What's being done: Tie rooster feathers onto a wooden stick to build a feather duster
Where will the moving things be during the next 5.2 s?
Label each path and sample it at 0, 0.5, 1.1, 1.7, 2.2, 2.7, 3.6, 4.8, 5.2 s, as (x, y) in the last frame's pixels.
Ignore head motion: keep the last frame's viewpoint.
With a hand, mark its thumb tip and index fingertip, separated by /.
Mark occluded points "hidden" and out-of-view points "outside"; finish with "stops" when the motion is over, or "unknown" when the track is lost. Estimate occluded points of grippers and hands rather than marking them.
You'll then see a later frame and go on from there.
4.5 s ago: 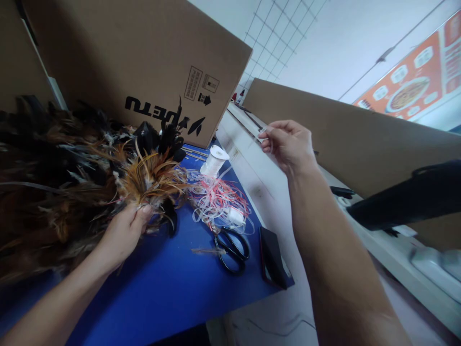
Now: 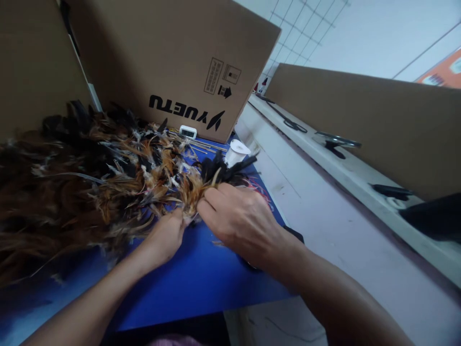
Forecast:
feather bundle on wooden stick: (200, 185) (228, 224) (208, 191) (214, 197) (208, 192) (202, 186) (197, 186) (215, 191) (214, 192)
white ribbon strip: (191, 217) (203, 220) (200, 223) (201, 232) (202, 241) (195, 215) (189, 212) (202, 218) (201, 219)
left hand: (186, 219)/(188, 225) (188, 243)/(197, 247) (193, 218)/(185, 232) (194, 231)/(200, 240) unknown
right hand: (207, 207)/(210, 216) (198, 196)/(201, 197) (205, 220)/(200, 221) (202, 230)/(201, 237) (202, 227)/(202, 224) (200, 215)/(201, 220) (197, 216)/(194, 220) (210, 212)/(212, 224) (212, 216)/(218, 228)

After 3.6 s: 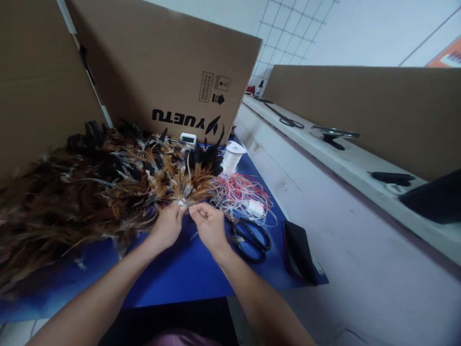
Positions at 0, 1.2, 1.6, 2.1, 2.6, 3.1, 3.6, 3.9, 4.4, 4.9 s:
feather bundle on wooden stick: (192, 184) (207, 186) (206, 187) (199, 187) (189, 192) (187, 195) (177, 199) (180, 201) stops
white ribbon strip: (186, 207) (196, 210) (195, 211) (192, 211) (191, 215) (188, 218) (188, 221) (189, 220) stops
left hand: (184, 205)/(182, 216) (189, 205)/(193, 201) (185, 207)/(189, 206) (188, 203)/(185, 208) (184, 213)/(188, 213) (183, 216)/(184, 220) (185, 218)/(187, 222) (186, 219)/(185, 224) (186, 218)/(186, 224) (189, 216)/(188, 221)
right hand: (192, 209)/(190, 213) (203, 204)/(206, 216) (204, 207)/(211, 219) (197, 206)/(204, 218) (193, 208)/(199, 222) (189, 213)/(191, 221) (187, 215)/(188, 221) (192, 217)/(188, 213) (198, 221)/(192, 216) (203, 219)/(196, 214)

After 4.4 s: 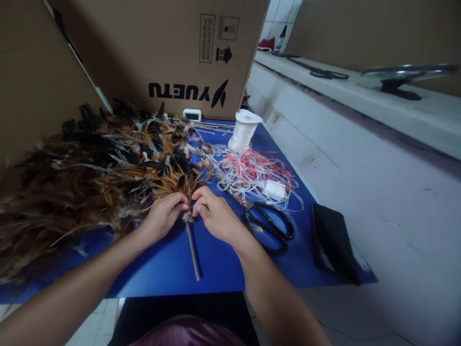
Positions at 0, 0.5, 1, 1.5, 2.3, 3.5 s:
white ribbon strip: (190, 207) (192, 206) (191, 205) (190, 205) (180, 206) (180, 202)
left hand: (186, 204)/(186, 210) (189, 201)/(189, 207) (189, 201)/(183, 199) (190, 203)/(189, 206) (191, 202)/(190, 205) (182, 202)/(183, 205)
right hand: (200, 207)/(192, 201) (206, 204)/(196, 199) (204, 201)/(198, 198) (200, 202)/(194, 199) (191, 205)/(190, 207) (197, 197)/(195, 200)

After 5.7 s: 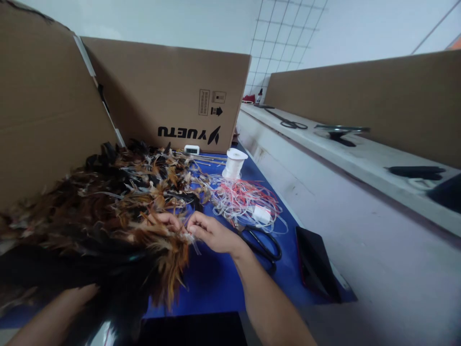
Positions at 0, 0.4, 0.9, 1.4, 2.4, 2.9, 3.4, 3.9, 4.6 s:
feather bundle on wooden stick: (155, 261) (160, 264) (156, 278) (164, 285) (165, 282) (169, 278) stops
left hand: (178, 219)/(185, 224) (185, 231)/(183, 237) (184, 240)/(183, 243) (186, 251)/(190, 253) (190, 247)/(185, 245) (188, 244)/(189, 247) (186, 242)/(186, 248) (185, 243)/(183, 247) (185, 240)/(182, 245)
right hand: (190, 228)/(191, 232) (192, 232)/(190, 236) (191, 239)/(189, 244) (194, 243)/(190, 246) (198, 243)/(199, 250) (196, 245)/(197, 250) (191, 241)/(190, 246) (191, 242)/(185, 245) (186, 241)/(189, 250)

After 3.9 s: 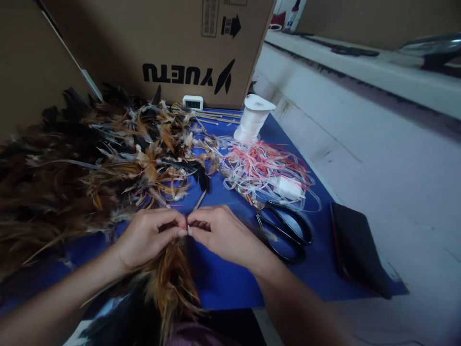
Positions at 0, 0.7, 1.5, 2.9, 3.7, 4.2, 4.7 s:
feather bundle on wooden stick: (170, 277) (167, 278) (198, 275) (181, 261) stops
white ribbon strip: (189, 230) (182, 230) (185, 235) (189, 214) (187, 214) (187, 216) (190, 215)
left hand: (185, 229)/(184, 232) (184, 225)/(181, 231) (187, 224)/(180, 226) (176, 229)/(187, 227) (176, 228)/(192, 224) (173, 229)/(189, 225) (179, 226)/(187, 226)
right hand: (194, 229)/(185, 233) (186, 230)/(190, 239) (193, 228)/(189, 235) (191, 216)/(184, 210) (189, 213)/(186, 210) (188, 214)/(184, 214) (195, 217)/(191, 218)

